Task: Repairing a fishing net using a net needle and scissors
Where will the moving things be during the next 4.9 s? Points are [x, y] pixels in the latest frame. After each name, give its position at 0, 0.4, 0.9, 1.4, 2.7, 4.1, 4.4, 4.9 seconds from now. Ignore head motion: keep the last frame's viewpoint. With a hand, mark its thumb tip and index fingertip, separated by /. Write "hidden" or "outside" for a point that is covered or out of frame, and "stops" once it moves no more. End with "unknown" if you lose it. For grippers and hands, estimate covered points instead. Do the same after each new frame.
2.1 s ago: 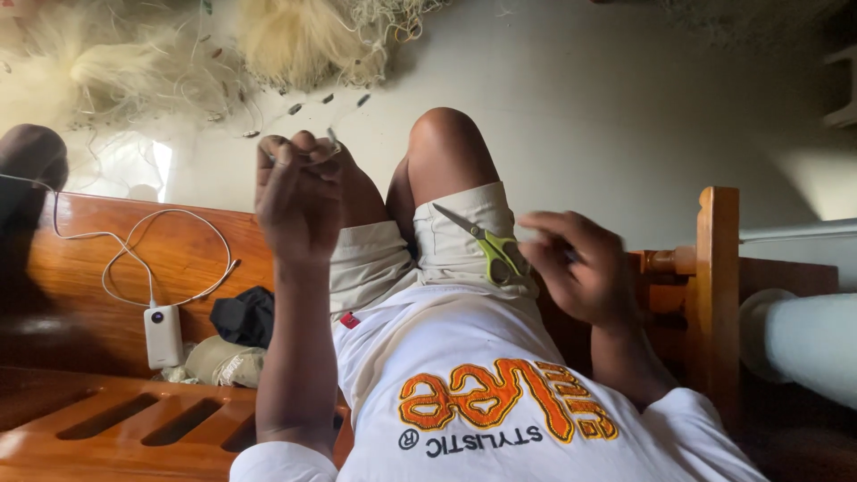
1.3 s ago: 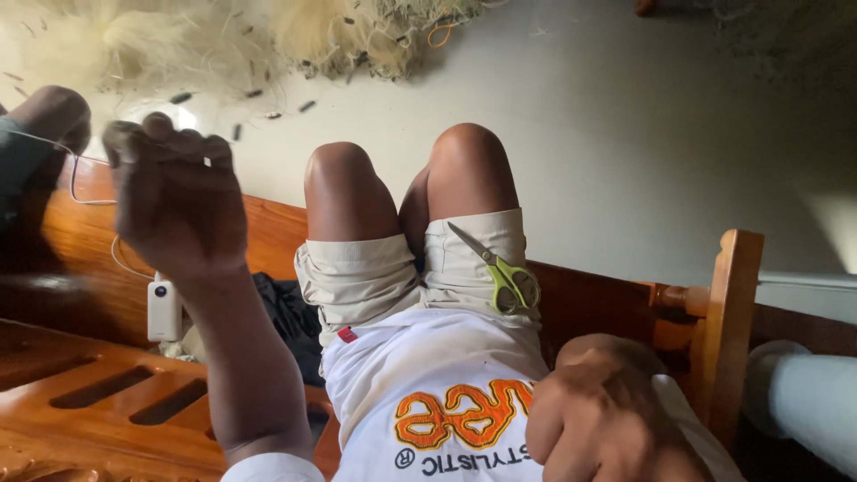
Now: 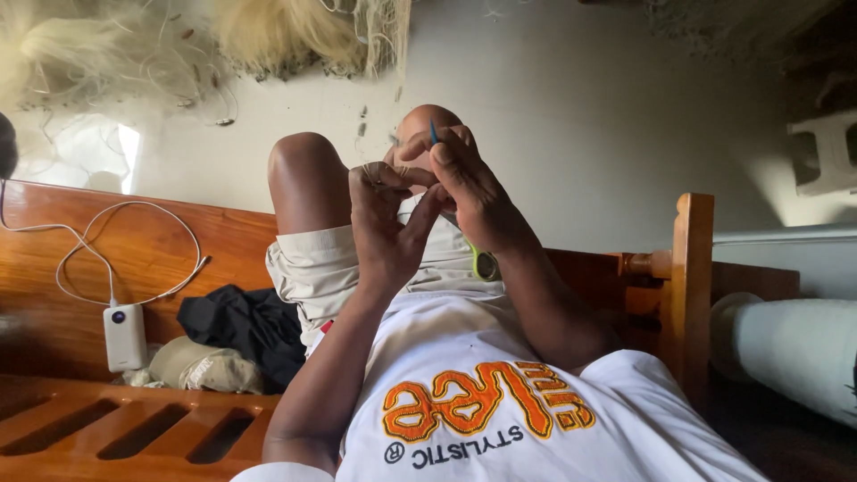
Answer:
blue net needle: [434, 135] [482, 148] [521, 126] [565, 130] [468, 170] [464, 182] [464, 182] [453, 185]
pale fishing net with sinkers: [382, 134] [381, 128] [360, 137] [347, 142] [337, 120] [365, 164] [365, 165] [362, 151]
left hand: [446, 190]/[403, 187] [410, 195]/[376, 180] [384, 203]/[356, 184] [374, 204]/[345, 186] [329, 168]/[329, 178] [384, 197]/[360, 208] [385, 198]/[360, 210] [384, 189]/[357, 201]
right hand: [439, 145]/[405, 154] [502, 123]/[467, 128] [518, 146]/[477, 133] [572, 133]/[536, 122] [416, 163]/[415, 158] [407, 177]/[404, 181] [407, 178]/[404, 180] [438, 193]/[407, 160]

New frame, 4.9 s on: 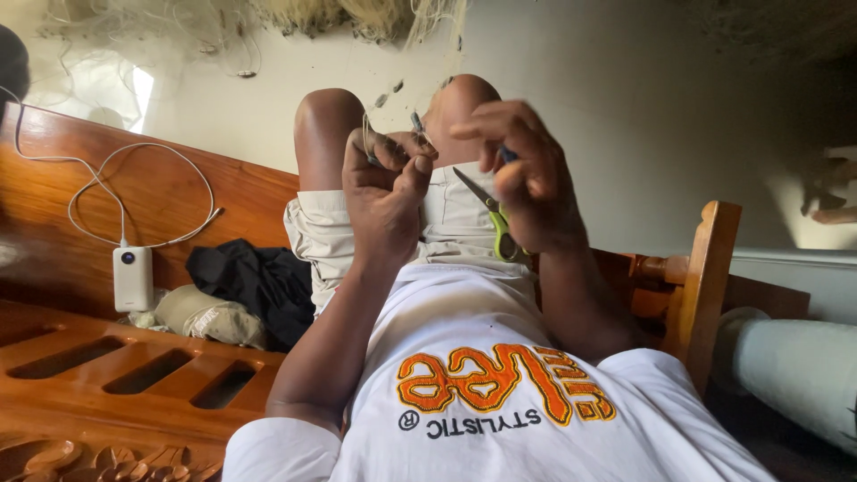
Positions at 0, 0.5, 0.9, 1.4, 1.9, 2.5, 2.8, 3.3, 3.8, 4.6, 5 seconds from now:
blue net needle: [506, 155] [476, 141] [477, 138] [452, 160] [468, 143] [506, 159] [524, 166] [649, 138] [493, 151] [479, 154] [511, 156]
pale fishing net with sinkers: [408, 110] [410, 101] [415, 101] [427, 97] [439, 89] [425, 82] [425, 78] [424, 78] [432, 90] stops
left hand: [426, 153]/[396, 163] [430, 163]/[393, 162] [436, 165]/[394, 165] [460, 170]/[420, 161] [470, 170]/[430, 157] [444, 138]/[411, 141] [445, 134]/[406, 139] [430, 137]/[392, 142] [443, 151]/[404, 157] [457, 152]/[416, 156] [457, 144]/[418, 151]
right hand: [494, 160]/[456, 124] [458, 126]/[478, 125] [464, 119]/[489, 116] [450, 169]/[440, 129] [443, 171]/[435, 165] [467, 242]/[460, 237] [544, 164]/[533, 152] [710, 167]/[715, 153] [487, 153]/[483, 138] [479, 155]/[474, 128] [474, 163]/[461, 142]

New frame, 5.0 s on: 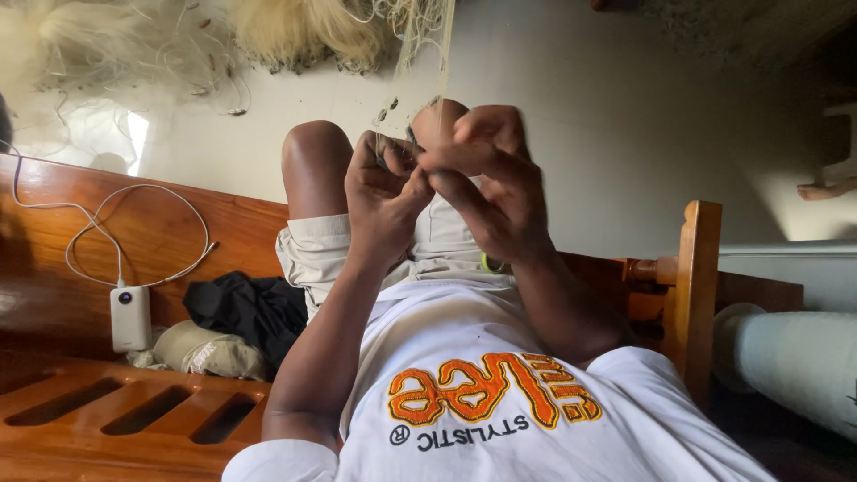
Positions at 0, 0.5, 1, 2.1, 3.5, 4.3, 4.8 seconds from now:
blue net needle: [481, 170] [516, 170] hidden [445, 171] [422, 152] [465, 198] [491, 183]
pale fishing net with sinkers: [408, 114] [403, 115] [411, 121] [394, 116] [418, 94] [411, 116] [404, 111]
left hand: [431, 162]/[395, 171] [421, 161]/[388, 169] [426, 170]/[392, 174] [426, 189]/[377, 176] [397, 147]/[407, 154] [427, 174]/[399, 175] [422, 171]/[399, 176]
right hand: [443, 178]/[429, 160] [489, 176]/[484, 155] [437, 189]/[441, 210] [452, 164]/[446, 158] [420, 156]/[403, 137] [441, 199]/[437, 190] [438, 190]/[449, 157]

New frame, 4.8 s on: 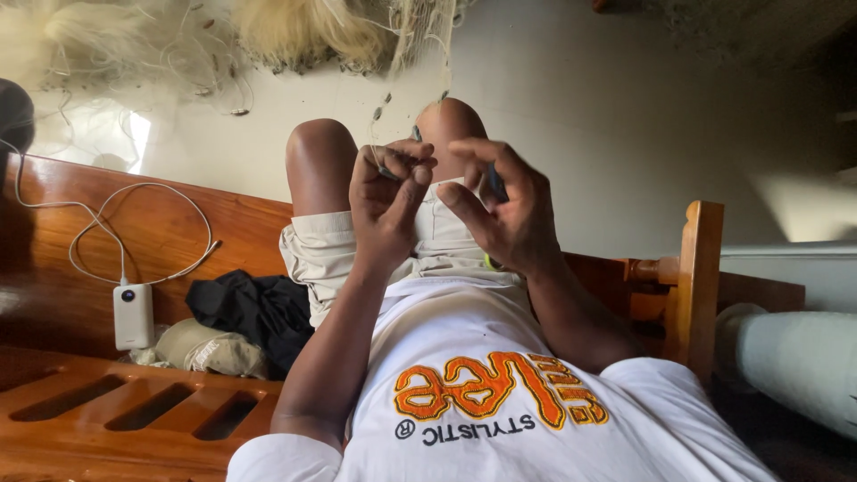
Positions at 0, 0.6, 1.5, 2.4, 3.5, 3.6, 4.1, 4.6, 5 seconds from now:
blue net needle: [494, 181] [485, 175] [511, 258] [535, 235] [449, 169] [449, 171] [450, 200] [498, 185] [531, 228]
pale fishing net with sinkers: [408, 110] [410, 119] [400, 125] [398, 111] [406, 117] [406, 116] [430, 118] [411, 114] [413, 112]
left hand: [425, 169]/[402, 174] [430, 174]/[408, 181] [419, 186]/[395, 191] [422, 163]/[382, 168] [386, 156]/[393, 171] [387, 158]/[392, 172] [419, 176]/[417, 185] [433, 177]/[400, 182] [426, 169]/[395, 175]
right hand: [441, 187]/[453, 155] [439, 161]/[440, 154] [460, 247]/[446, 243] [487, 227]/[463, 220] [442, 160]/[439, 151] [443, 161]/[440, 151] [441, 233]/[444, 226] [477, 191]/[476, 177] [498, 241]/[475, 233]

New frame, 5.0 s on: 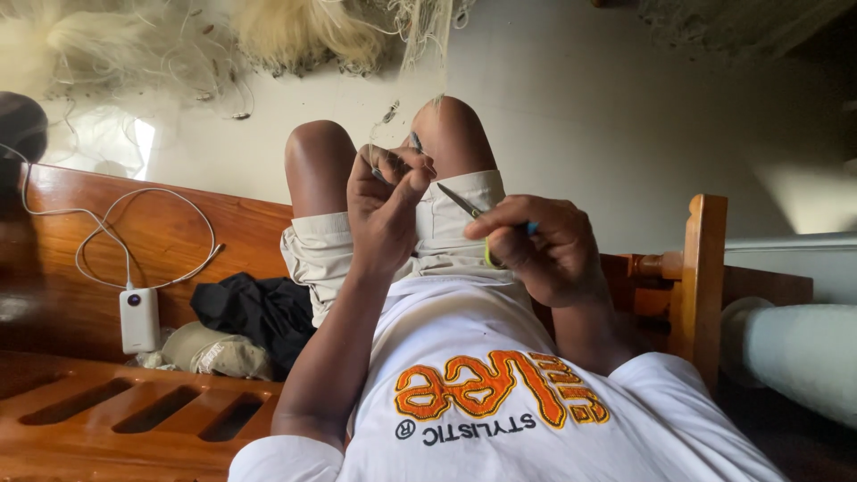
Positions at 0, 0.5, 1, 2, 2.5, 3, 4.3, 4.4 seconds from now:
blue net needle: [528, 228] [501, 194] [446, 158] [608, 220] [504, 191] [442, 173] [443, 303] [436, 301]
pale fishing net with sinkers: [408, 114] [400, 108] [400, 114] [398, 107] [387, 110] [401, 122] [395, 132] [397, 133]
left hand: [423, 171]/[393, 177] [401, 156]/[379, 168] [394, 172]/[384, 176] [409, 169]/[385, 172] [368, 159]/[373, 166] [392, 184]/[388, 183] [388, 189]/[378, 196] [390, 189]/[378, 196]
right hand: [495, 241]/[472, 233] [473, 190]/[458, 207] [452, 154]/[439, 143] [559, 221]/[567, 222] [480, 222]/[467, 222] [438, 172]/[433, 161] [436, 303]/[424, 301] [430, 304]/[420, 305]

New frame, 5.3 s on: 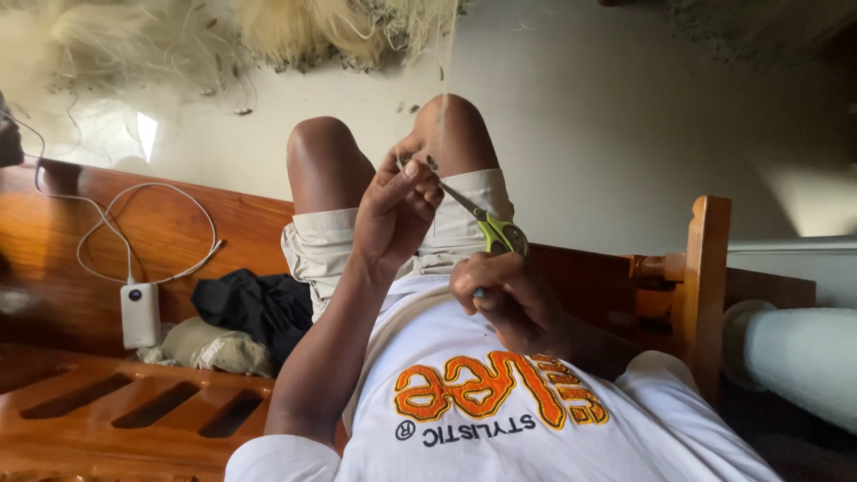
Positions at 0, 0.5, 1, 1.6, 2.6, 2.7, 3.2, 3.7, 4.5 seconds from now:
blue net needle: [478, 293] [488, 327] [457, 340] [449, 124] [455, 142] [518, 126] [576, 245] [496, 286] [449, 137]
pale fishing net with sinkers: [418, 123] [379, 107] [404, 93] [397, 95] [416, 114] [416, 116] [422, 117] [416, 106] [400, 115]
left hand: [414, 164]/[413, 150] [383, 151]/[392, 151] [441, 150]/[399, 146] [381, 122]/[379, 136] [410, 150]/[409, 162] [410, 153]/[410, 163] [430, 155]/[412, 170] [438, 148]/[409, 158] [393, 151]/[393, 174]
right hand: [478, 301]/[458, 295] [493, 329]/[468, 315] [474, 340]/[446, 328] [457, 124]/[448, 112] [438, 153]/[437, 142] [502, 139]/[497, 120] [567, 262]/[555, 243] [492, 293]/[473, 292] [453, 135]/[447, 125]

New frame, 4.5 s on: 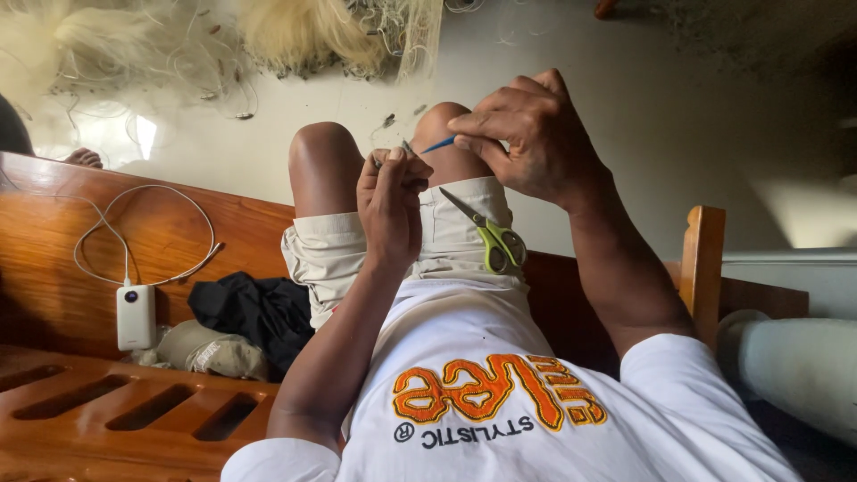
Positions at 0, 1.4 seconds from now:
blue net needle: [453, 141] [509, 233]
pale fishing net with sinkers: [404, 118] [423, 111]
left hand: [397, 153]/[396, 176] [438, 152]/[412, 169]
right hand: [456, 139]/[451, 129] [512, 242]/[504, 239]

